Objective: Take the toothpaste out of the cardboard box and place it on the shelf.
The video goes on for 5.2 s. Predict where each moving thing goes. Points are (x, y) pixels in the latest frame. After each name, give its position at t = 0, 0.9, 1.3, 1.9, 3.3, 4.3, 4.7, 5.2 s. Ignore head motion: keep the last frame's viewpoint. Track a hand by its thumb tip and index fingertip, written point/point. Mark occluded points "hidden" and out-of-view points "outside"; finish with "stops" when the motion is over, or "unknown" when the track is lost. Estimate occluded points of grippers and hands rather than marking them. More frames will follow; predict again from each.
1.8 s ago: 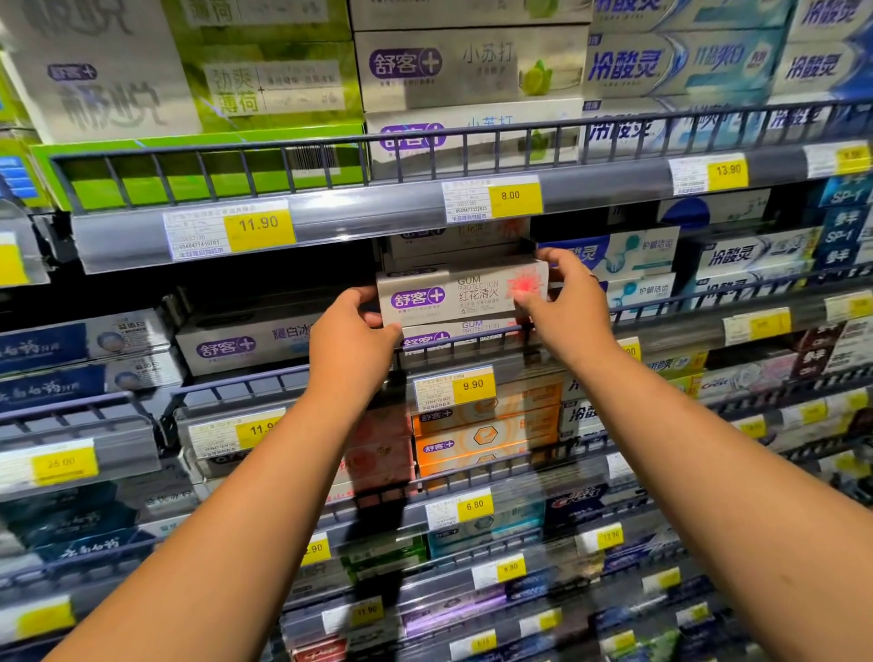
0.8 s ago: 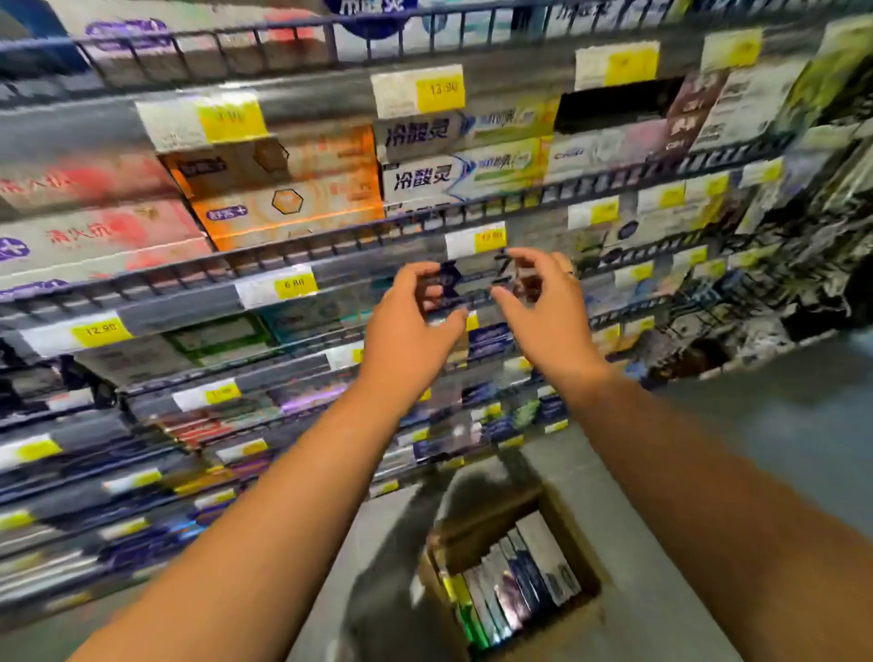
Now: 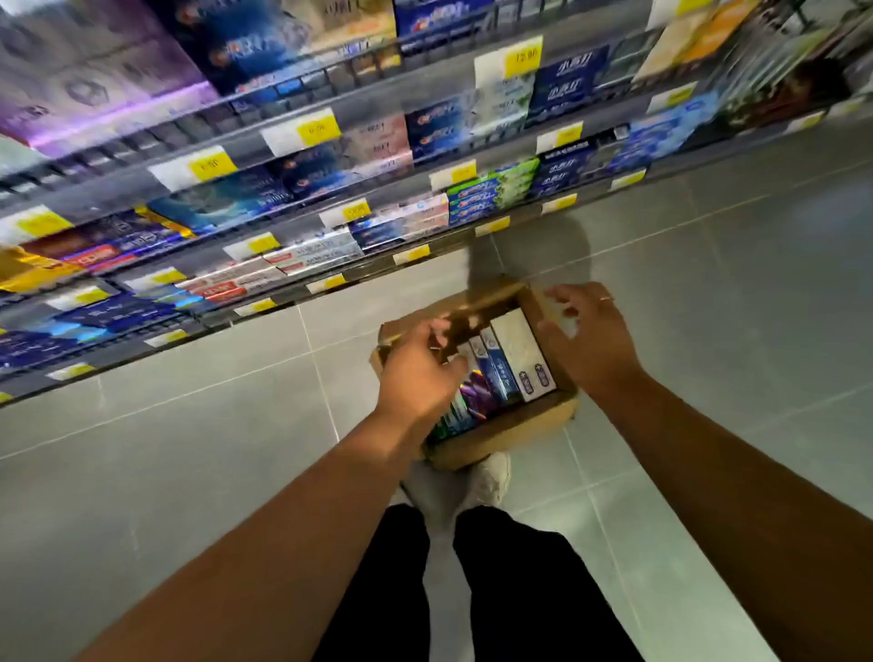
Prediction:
white and light blue toothpaste box: (514, 358) (514, 358) (514, 358) (514, 358) (534, 392) (500, 377) (470, 384) (468, 378)
white and light blue toothpaste box: (532, 351) (532, 351) (532, 351) (532, 351) (535, 384) (528, 375) (505, 376) (496, 377)
left hand: (467, 355)/(454, 326) (527, 386)/(520, 381) (526, 386)/(521, 374) (509, 341)/(500, 329) (537, 373)/(536, 355) (521, 345)/(524, 345) (493, 352)/(489, 350) (456, 400)/(449, 374)
right hand: (542, 320)/(546, 292) (505, 335)/(498, 319) (504, 332)/(496, 319) (517, 333)/(516, 330) (556, 369)/(551, 365) (542, 351)/(547, 349) (520, 355)/(526, 342) (521, 378)/(509, 355)

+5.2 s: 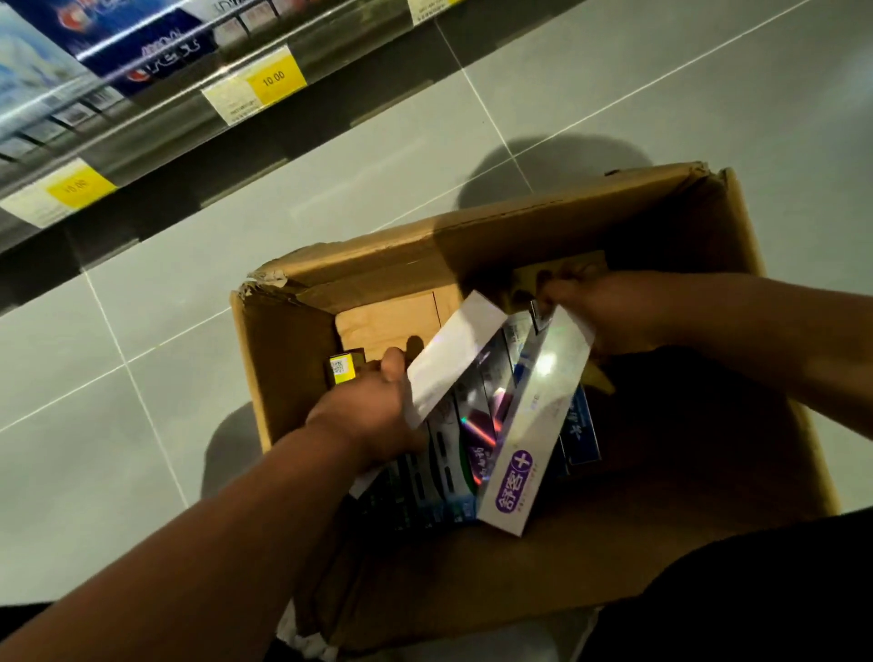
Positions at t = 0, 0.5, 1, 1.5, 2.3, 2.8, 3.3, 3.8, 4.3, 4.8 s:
white and light blue toothpaste box: (428, 382) (418, 362) (191, 360) hidden hidden hidden hidden hidden hidden hidden
white and light blue toothpaste box: (537, 416) (526, 380) (724, 303) hidden hidden hidden hidden hidden hidden hidden
left hand: (423, 434)/(400, 370) (412, 356)/(410, 322) (268, 440)/(314, 352) unknown
right hand: (575, 354)/(537, 303) (579, 328)/(555, 302) outside/(729, 220) unknown

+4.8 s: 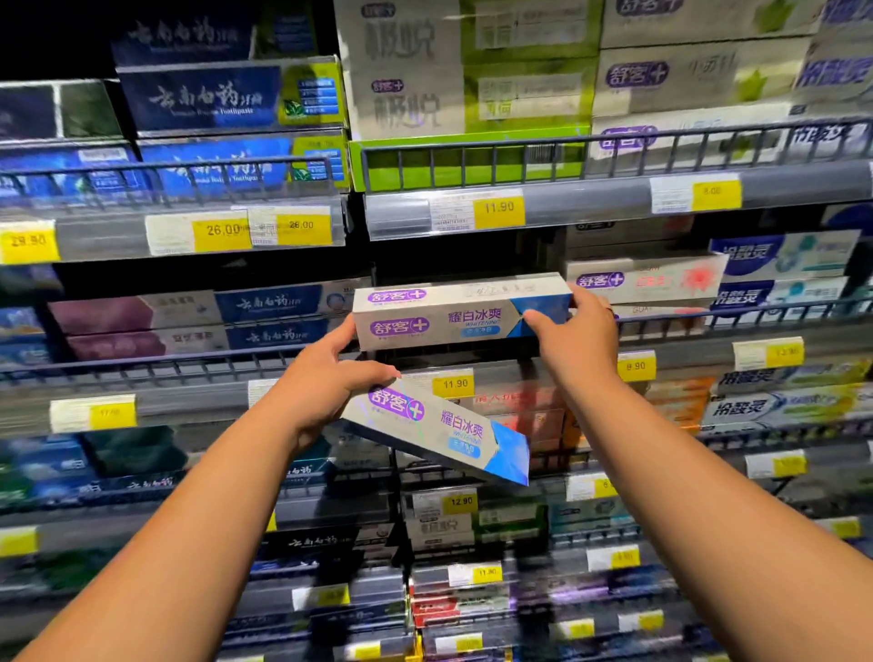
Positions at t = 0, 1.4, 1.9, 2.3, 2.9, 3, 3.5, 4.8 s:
white and light blue toothpaste box: (436, 431) (427, 446) (453, 372) (468, 310) (456, 288) (449, 290) (454, 289) hidden
white and light blue toothpaste box: (464, 311) (456, 332) (459, 327) (459, 327) (459, 327) (459, 327) (459, 327) hidden
left hand: (393, 379)/(384, 314) (403, 388)/(365, 317) (377, 334)/(359, 308) (366, 289)/(344, 279) (379, 309)/(361, 274) (376, 311)/(349, 276) (402, 334)/(384, 295) outside
right hand: (529, 307)/(561, 287) (537, 323)/(547, 302) (518, 367)/(550, 340) (543, 306)/(574, 278) (526, 287)/(547, 254) (520, 290)/(539, 257) (540, 310)/(559, 264) outside

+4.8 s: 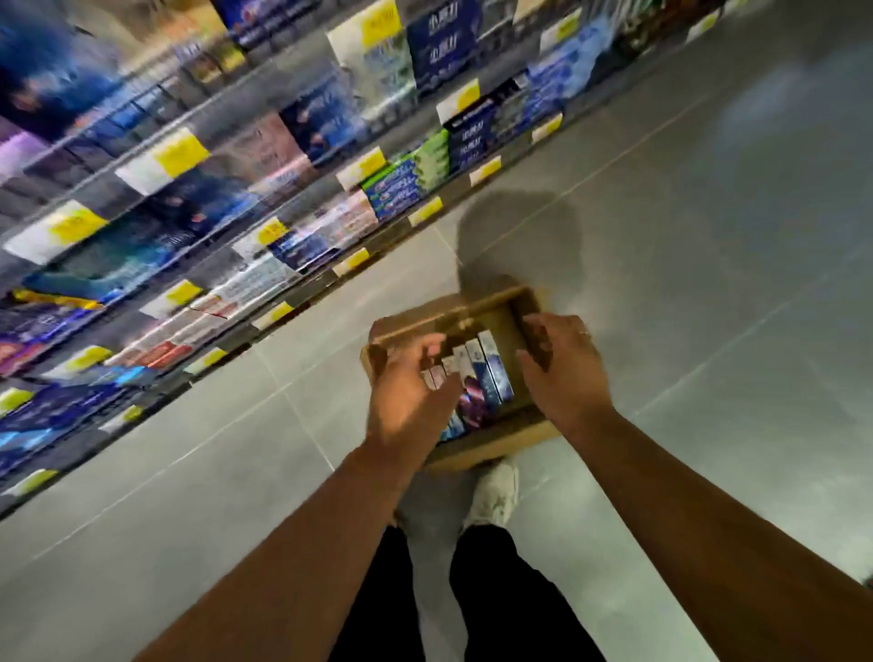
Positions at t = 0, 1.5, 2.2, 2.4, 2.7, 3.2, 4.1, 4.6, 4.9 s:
dark blue and white toothpaste box: (483, 373) (487, 362) (443, 361) (433, 373) (399, 382) (281, 440) hidden hidden hidden
dark blue and white toothpaste box: (496, 366) (512, 354) (501, 363) (496, 359) (485, 358) (366, 360) hidden hidden hidden
left hand: (470, 363)/(454, 342) (501, 383)/(490, 352) (442, 367)/(438, 348) (428, 375)/(427, 355) (393, 376)/(399, 359) (264, 424)/(287, 331) unknown
right hand: (518, 348)/(524, 317) (506, 366)/(511, 347) (510, 364)/(503, 346) (501, 366)/(503, 348) (490, 363)/(500, 347) (394, 357)/(392, 319) unknown

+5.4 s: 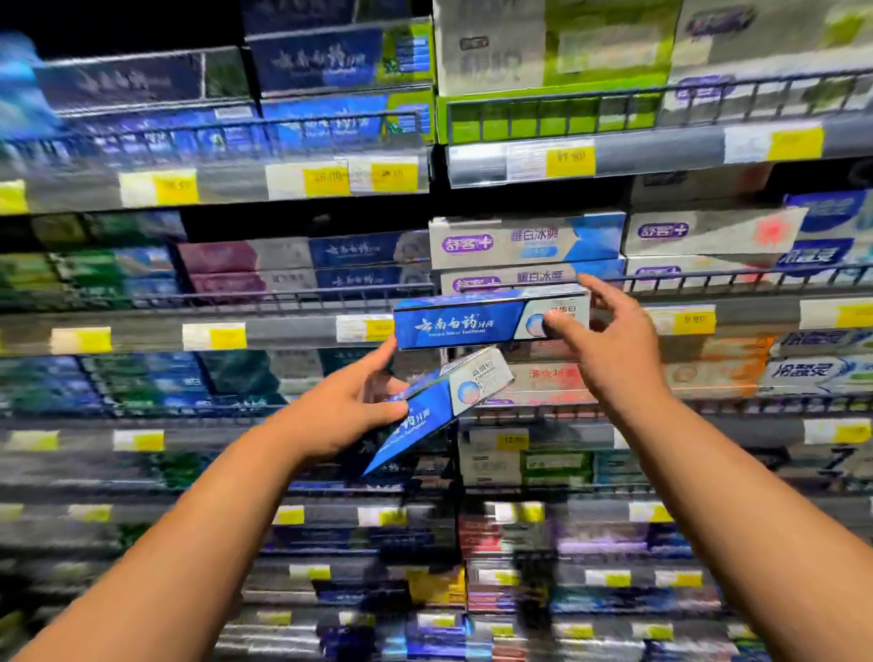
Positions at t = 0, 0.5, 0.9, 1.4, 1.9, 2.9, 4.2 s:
dark blue and white toothpaste box: (430, 412) (348, 387) (317, 369) (291, 342) (303, 326) (299, 299) (336, 257)
dark blue and white toothpaste box: (491, 317) (412, 304) (376, 289) (354, 275) (362, 274) (353, 288) (353, 288)
left hand: (405, 412)/(394, 332) (327, 381)/(321, 322) (299, 357)/(299, 294) (271, 336)/(277, 286) (283, 323)/(301, 287) (276, 294)/(303, 252) (287, 253)/(277, 240)
right hand: (545, 312)/(571, 274) (458, 295)/(481, 264) (417, 288)/(427, 258) (384, 276)/(393, 257) (398, 272)/(401, 247) (352, 292)/(367, 277) (392, 251)/(401, 229)

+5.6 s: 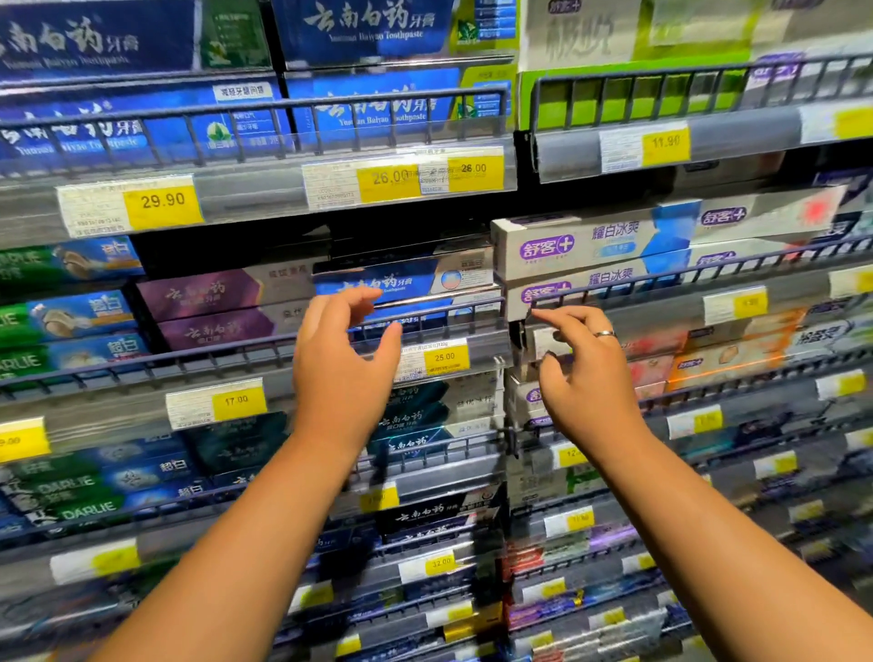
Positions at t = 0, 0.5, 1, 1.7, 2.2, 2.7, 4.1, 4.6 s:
left hand: (393, 325)/(380, 296) (693, 439)/(676, 394) outside outside outside outside outside outside
right hand: (552, 355)/(532, 309) (739, 425)/(726, 379) outside outside outside outside outside outside

